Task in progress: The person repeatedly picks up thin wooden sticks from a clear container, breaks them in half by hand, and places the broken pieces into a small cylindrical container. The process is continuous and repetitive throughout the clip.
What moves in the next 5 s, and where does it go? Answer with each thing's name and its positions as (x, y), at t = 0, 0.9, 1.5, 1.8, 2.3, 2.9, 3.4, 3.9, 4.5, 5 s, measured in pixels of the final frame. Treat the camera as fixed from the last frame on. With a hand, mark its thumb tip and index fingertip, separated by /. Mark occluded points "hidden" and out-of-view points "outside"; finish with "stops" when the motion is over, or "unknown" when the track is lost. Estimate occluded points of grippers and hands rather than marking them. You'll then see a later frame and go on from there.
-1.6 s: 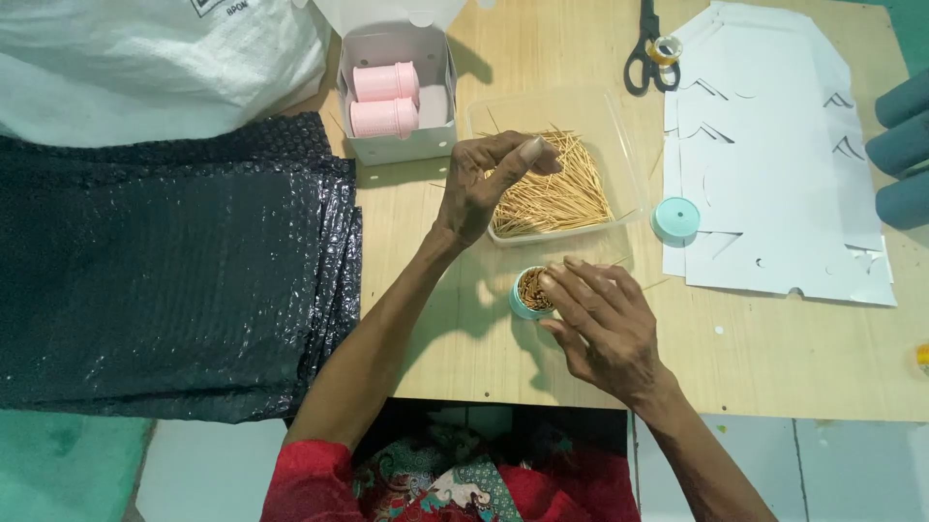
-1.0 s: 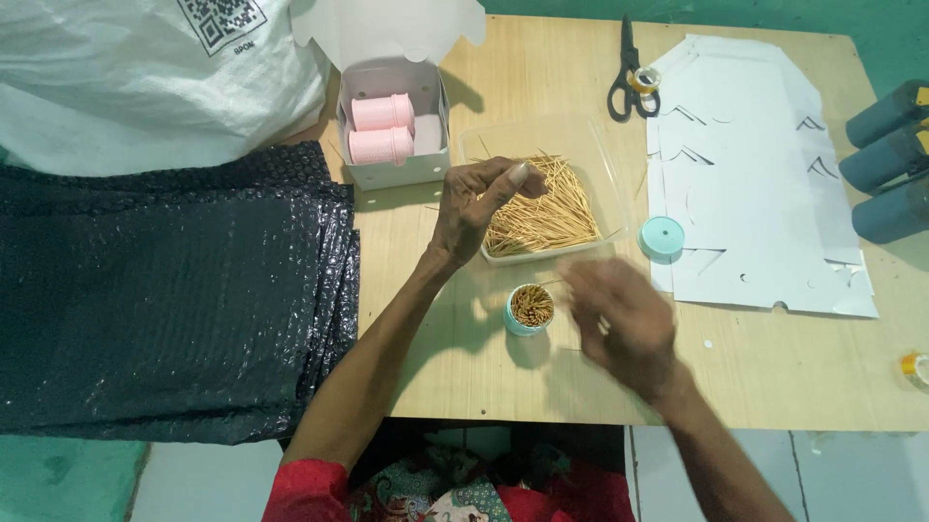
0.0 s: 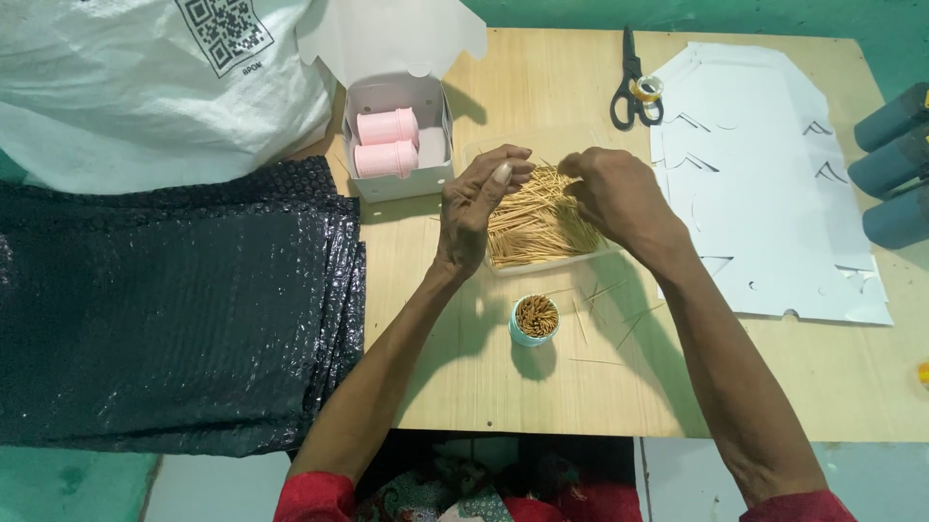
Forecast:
small bunch of toothpicks: hidden hidden (559, 188) (554, 186) (558, 187) (558, 186) (539, 167) stops
left hand: (506, 165)/(531, 162) (533, 185)/(536, 171) (549, 200)/(556, 192) (554, 201)/(560, 193) (554, 202)/(556, 191) (556, 203)/(554, 191) (536, 181)/(536, 177) (537, 179)/(535, 175) (545, 185)/(542, 176) (542, 184)/(541, 178)
right hand: (570, 184)/(564, 172) (556, 207)/(543, 206) (574, 185)/(575, 159) (560, 194)/(567, 159) (567, 183)/(575, 171) (567, 178)/(570, 165) (558, 215)/(549, 210) (562, 200)/(561, 182) (557, 171)/(568, 154) (561, 167)/(574, 146)

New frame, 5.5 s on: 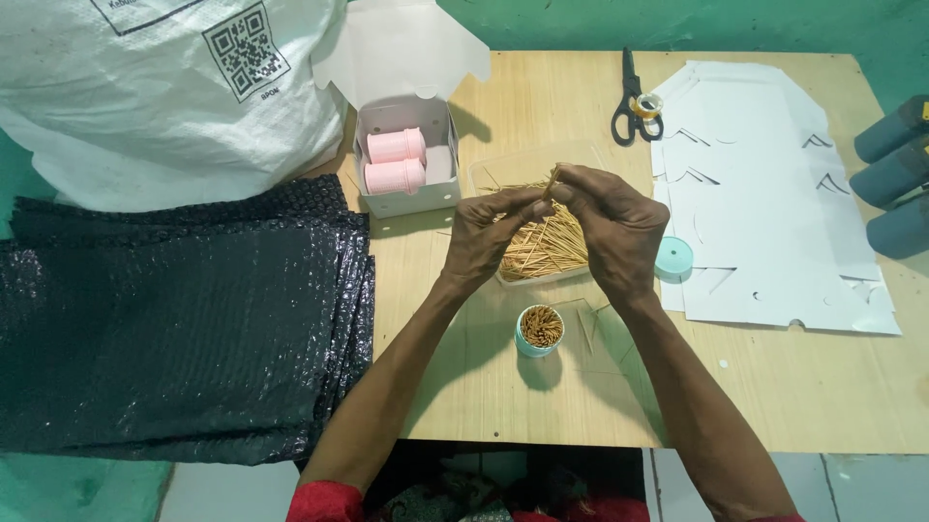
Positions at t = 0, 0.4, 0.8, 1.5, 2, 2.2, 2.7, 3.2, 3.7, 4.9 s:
small bunch of toothpicks: (550, 187) (575, 208) (541, 318) hidden hidden hidden hidden hidden hidden hidden
small bunch of toothpicks: hidden hidden hidden hidden hidden hidden (563, 191) (561, 191) (529, 182) (544, 188)
left hand: (549, 201)/(552, 187) (559, 220)/(568, 199) (543, 200)/(558, 202) (529, 190)/(555, 192) (479, 172)/(510, 166) (487, 171)/(507, 165) (560, 207)/(557, 190) (556, 211)/(557, 193) (529, 196)/(535, 185) (542, 200)/(543, 192)
right hand: (555, 186)/(561, 165) (587, 194)/(593, 180) (550, 316)/(544, 308) (507, 373)/(504, 316) (538, 233)/(521, 237) (543, 229)/(542, 243) (560, 194)/(566, 184) (547, 195)/(552, 192) (581, 231)/(576, 229) (570, 193)/(570, 183)

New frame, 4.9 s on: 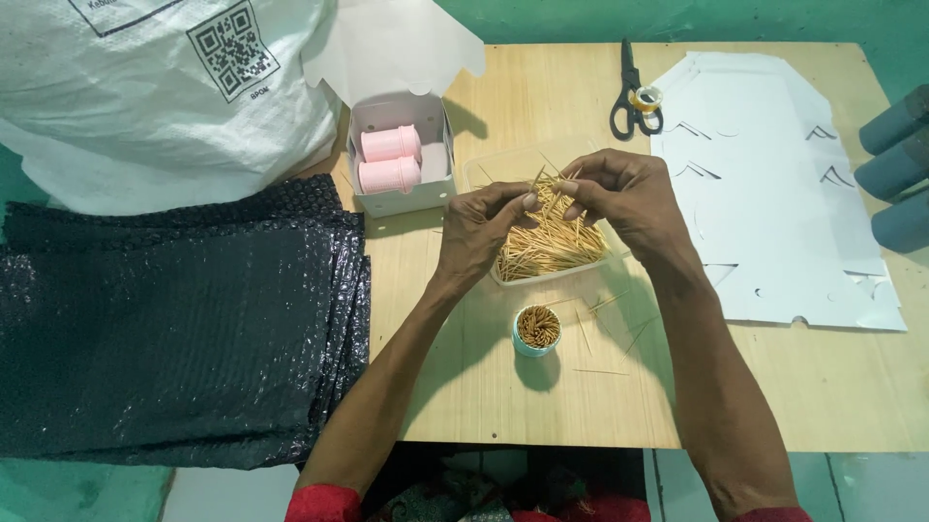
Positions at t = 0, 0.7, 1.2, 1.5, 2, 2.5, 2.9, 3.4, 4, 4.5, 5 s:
small bunch of toothpicks: (539, 183) (538, 186) (537, 195) (539, 196) (533, 179) (531, 175) (534, 175) (542, 191) (547, 314) hidden hidden
right hand: (565, 188)/(564, 177) (563, 169)/(560, 165) (565, 165)/(557, 161) (574, 158)/(565, 154) (577, 210)/(580, 209) (563, 171)/(570, 166) (559, 171)/(564, 164) (547, 187)/(549, 171) (556, 315)/(548, 303) (547, 350)/(541, 290) (518, 405)/(503, 326)

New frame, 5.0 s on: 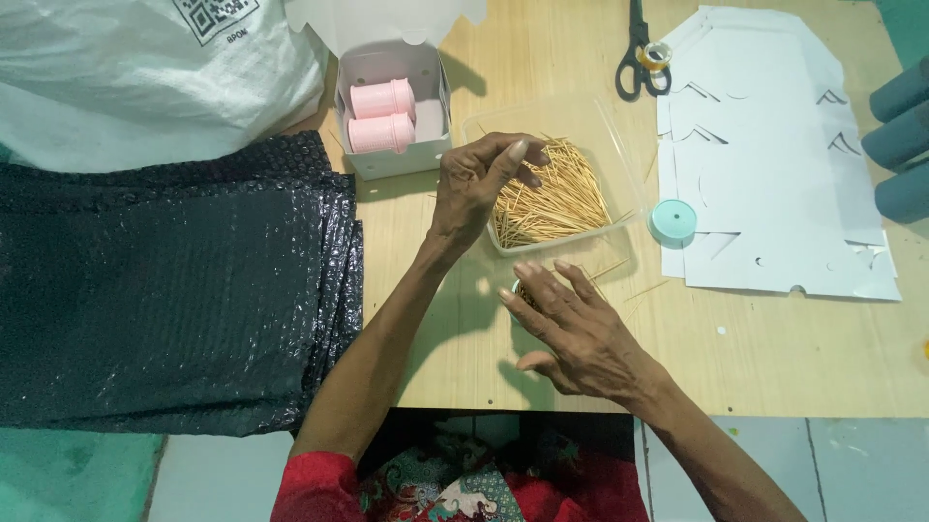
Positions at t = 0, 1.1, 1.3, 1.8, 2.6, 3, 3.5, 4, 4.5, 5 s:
small bunch of toothpicks: hidden hidden hidden (553, 172) (558, 147) (568, 150) (546, 143) (549, 137) (542, 133) (536, 129)
left hand: (525, 144)/(545, 139) (503, 138)/(519, 121) (514, 146)/(521, 127) (545, 175)/(556, 162) (555, 176)/(554, 148) (547, 165)/(554, 140) (549, 155)/(549, 138) (544, 137)/(558, 149) (554, 149)/(549, 139) (537, 146)/(536, 140)
right hand: (511, 372)/(498, 293) (548, 189)/(541, 184) (555, 170)/(545, 163) (567, 164)/(563, 154) (549, 148)/(548, 155) (544, 153)/(545, 147) (543, 164)/(545, 155) (546, 161)/(537, 172) (543, 168)/(530, 172) (567, 183)/(555, 190)

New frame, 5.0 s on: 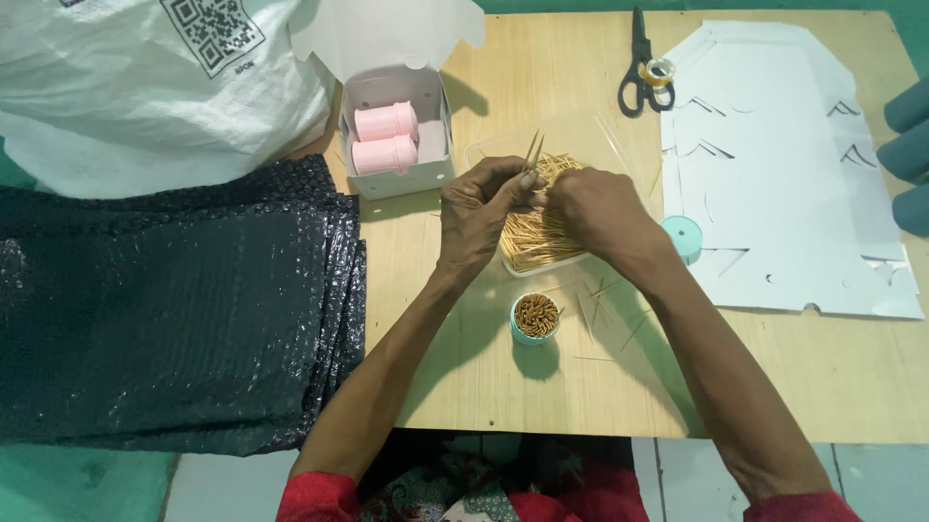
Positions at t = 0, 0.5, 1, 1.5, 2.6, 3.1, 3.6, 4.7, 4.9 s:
small bunch of toothpicks: (533, 155) (524, 151) (538, 161) (560, 177) hidden hidden hidden hidden hidden
left hand: (534, 171)/(533, 166) (530, 168)/(526, 164) (543, 172)/(541, 168) (562, 195)/(568, 180) (539, 188)/(562, 197) (533, 190)/(563, 214) (543, 195)/(565, 221) (486, 162)/(520, 202) (491, 163)/(520, 201)
right hand: (569, 204)/(558, 210) (566, 177)/(560, 156) (552, 171)/(554, 166) (552, 180)/(558, 151) (553, 315)/(547, 285) (517, 380)/(513, 326) (528, 395)/(518, 326) (560, 191)/(561, 191) (542, 224)/(535, 218)

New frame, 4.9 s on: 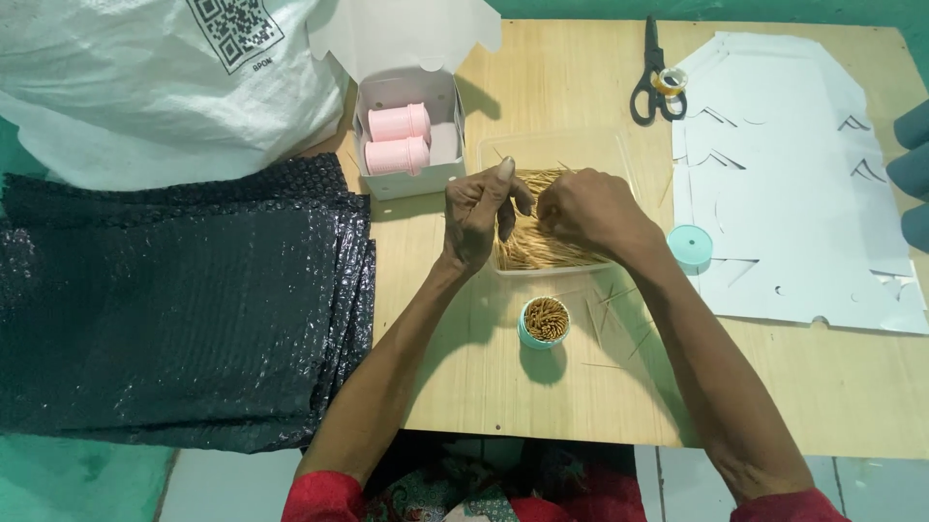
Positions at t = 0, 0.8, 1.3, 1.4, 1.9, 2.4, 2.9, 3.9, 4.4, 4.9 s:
small bunch of toothpicks: hidden (564, 179) (560, 173) (559, 172) (551, 178) (537, 176) (539, 175) (568, 190) stops
left hand: (506, 162)/(534, 201) (561, 210)/(564, 197) (548, 195)/(556, 186) (546, 194)/(552, 186) (551, 193)/(553, 189) (535, 181)/(542, 175) (536, 179)/(538, 170) (564, 215)/(552, 190) (557, 208)/(551, 193) (553, 198)/(558, 190)
right hand: (552, 226)/(545, 220) (562, 185)/(560, 174) (579, 164)/(580, 167) (577, 167)/(580, 169) (565, 187)/(561, 177) (558, 234)/(550, 231) (558, 210)/(554, 208) (564, 177)/(564, 173) (556, 176)/(552, 173) (584, 166)/(577, 157)

